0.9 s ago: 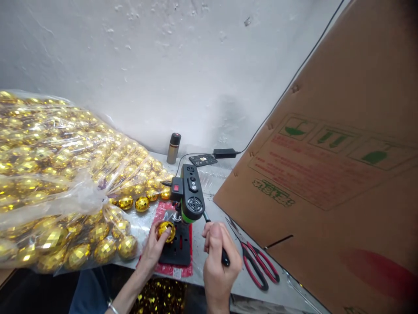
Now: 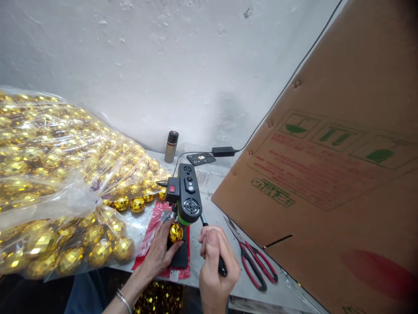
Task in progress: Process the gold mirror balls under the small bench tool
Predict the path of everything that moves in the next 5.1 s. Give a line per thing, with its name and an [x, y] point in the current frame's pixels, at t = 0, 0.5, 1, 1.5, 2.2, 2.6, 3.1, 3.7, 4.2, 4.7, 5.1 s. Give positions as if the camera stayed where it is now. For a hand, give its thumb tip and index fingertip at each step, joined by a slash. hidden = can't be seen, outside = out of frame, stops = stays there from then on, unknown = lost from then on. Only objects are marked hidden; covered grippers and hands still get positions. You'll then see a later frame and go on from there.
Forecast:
drill press lever with black grip: [213, 246] [214, 246] [215, 243] [213, 247] [205, 256] [205, 256] [205, 257] [197, 256] [210, 251] stops
left hand: [178, 239]/[174, 221] [173, 235]/[169, 221] [172, 238]/[168, 223] [180, 244]/[177, 227] [177, 246]/[178, 228] stops
right hand: [210, 234]/[198, 251] [212, 232]/[199, 252] [212, 231]/[202, 254] [211, 236]/[199, 253] [206, 254]/[192, 265] [205, 256]/[190, 266] [203, 256]/[191, 265] [199, 258]/[187, 268] [207, 244]/[196, 259] [205, 239]/[195, 253] [204, 240]/[194, 255]

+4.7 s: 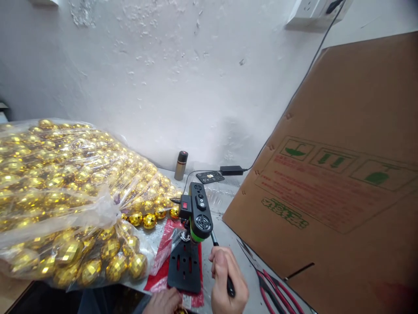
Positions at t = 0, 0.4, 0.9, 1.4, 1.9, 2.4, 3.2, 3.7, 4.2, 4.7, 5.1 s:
gold mirror ball: [150, 222] [151, 219] [157, 219] [178, 253] [186, 258] [183, 251] [187, 256] stops
drill press lever with black grip: [222, 263] [220, 266] [222, 265] [224, 262] [224, 263] [224, 261] [224, 261] [218, 274] stops
right hand: [217, 254]/[208, 268] [216, 255]/[207, 270] [218, 256]/[210, 272] [220, 251]/[212, 269] [222, 254]/[211, 271] [222, 253]/[211, 270] [222, 253]/[211, 269] [215, 272]/[206, 286] [218, 275]/[205, 285] stops

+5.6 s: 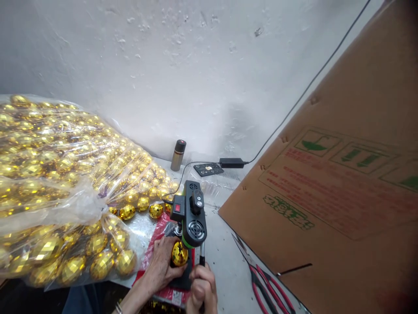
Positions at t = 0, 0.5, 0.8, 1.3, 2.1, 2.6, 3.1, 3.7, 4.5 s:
gold mirror ball: [180, 254] [176, 255] [166, 285] hidden hidden hidden hidden hidden hidden
gold mirror ball: [156, 210] [156, 210] [156, 210] [159, 208] [169, 247] [176, 250] stops
drill press lever with black grip: [202, 279] [223, 268] [218, 274] [216, 274] [217, 274] [217, 274] [218, 272] [211, 279] [210, 279]
left hand: [181, 264]/[180, 246] [175, 269]/[178, 245] [171, 285]/[167, 244] [164, 212]/[160, 205] [171, 247]/[163, 232] [177, 254]/[173, 236] [179, 258]/[177, 239] [179, 261]/[177, 243] [179, 262]/[179, 243]
right hand: [199, 282]/[187, 287] [214, 258]/[203, 273] [214, 260]/[202, 279] [213, 265]/[201, 285] [212, 264]/[202, 284] [213, 263]/[203, 281] [214, 265]/[204, 285] [213, 280]/[196, 288] [210, 279]/[195, 288]

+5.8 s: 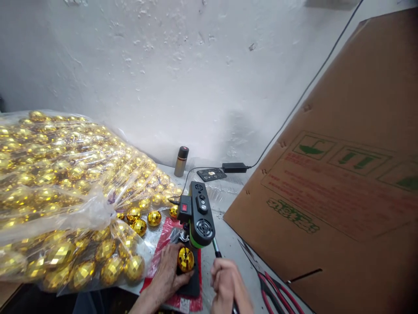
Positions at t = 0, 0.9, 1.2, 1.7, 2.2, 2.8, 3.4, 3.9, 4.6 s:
gold mirror ball: [154, 219] [166, 247] [175, 258] [182, 257] [186, 259] [185, 257] [185, 258] [185, 257] [175, 292]
drill press lever with black grip: [225, 277] [226, 277] [226, 275] [225, 276] [225, 280] [219, 285] [219, 285] [212, 283] [225, 276]
left hand: [185, 273]/[184, 249] [169, 236]/[166, 229] [175, 251]/[168, 242] [180, 263]/[179, 243] [186, 269]/[186, 249] [185, 271]/[185, 253] [185, 270]/[187, 251] [187, 272]/[188, 251] [176, 281]/[172, 246]
right hand: [221, 269]/[208, 284] [222, 262]/[212, 282] [223, 261]/[213, 283] [222, 265]/[211, 283] [218, 272]/[209, 289] [217, 285]/[202, 296] [216, 286]/[204, 297] [213, 290]/[199, 299] [221, 261]/[212, 280]

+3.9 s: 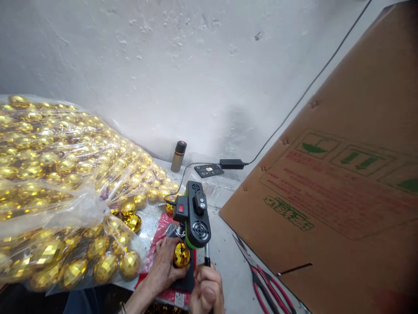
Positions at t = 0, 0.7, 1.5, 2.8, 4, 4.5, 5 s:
gold mirror ball: [182, 255] [171, 290] hidden hidden hidden hidden hidden
gold mirror ball: [133, 223] [133, 223] [163, 245] [181, 255] [181, 255] [182, 256] [173, 280]
drill press lever with black grip: [208, 280] [224, 277] [228, 273] [216, 282] [214, 283] [204, 280] [226, 271]
left hand: [183, 266]/[184, 246] [171, 276]/[168, 242] [167, 240]/[163, 232] [181, 267]/[181, 247] [182, 266]/[181, 248] [183, 267]/[182, 247] [172, 290]/[173, 255]
right hand: [209, 287]/[195, 295] [219, 261]/[210, 281] [225, 255]/[212, 277] [216, 282]/[200, 294] [214, 286]/[197, 292] [203, 286]/[190, 290] [224, 257]/[211, 280]

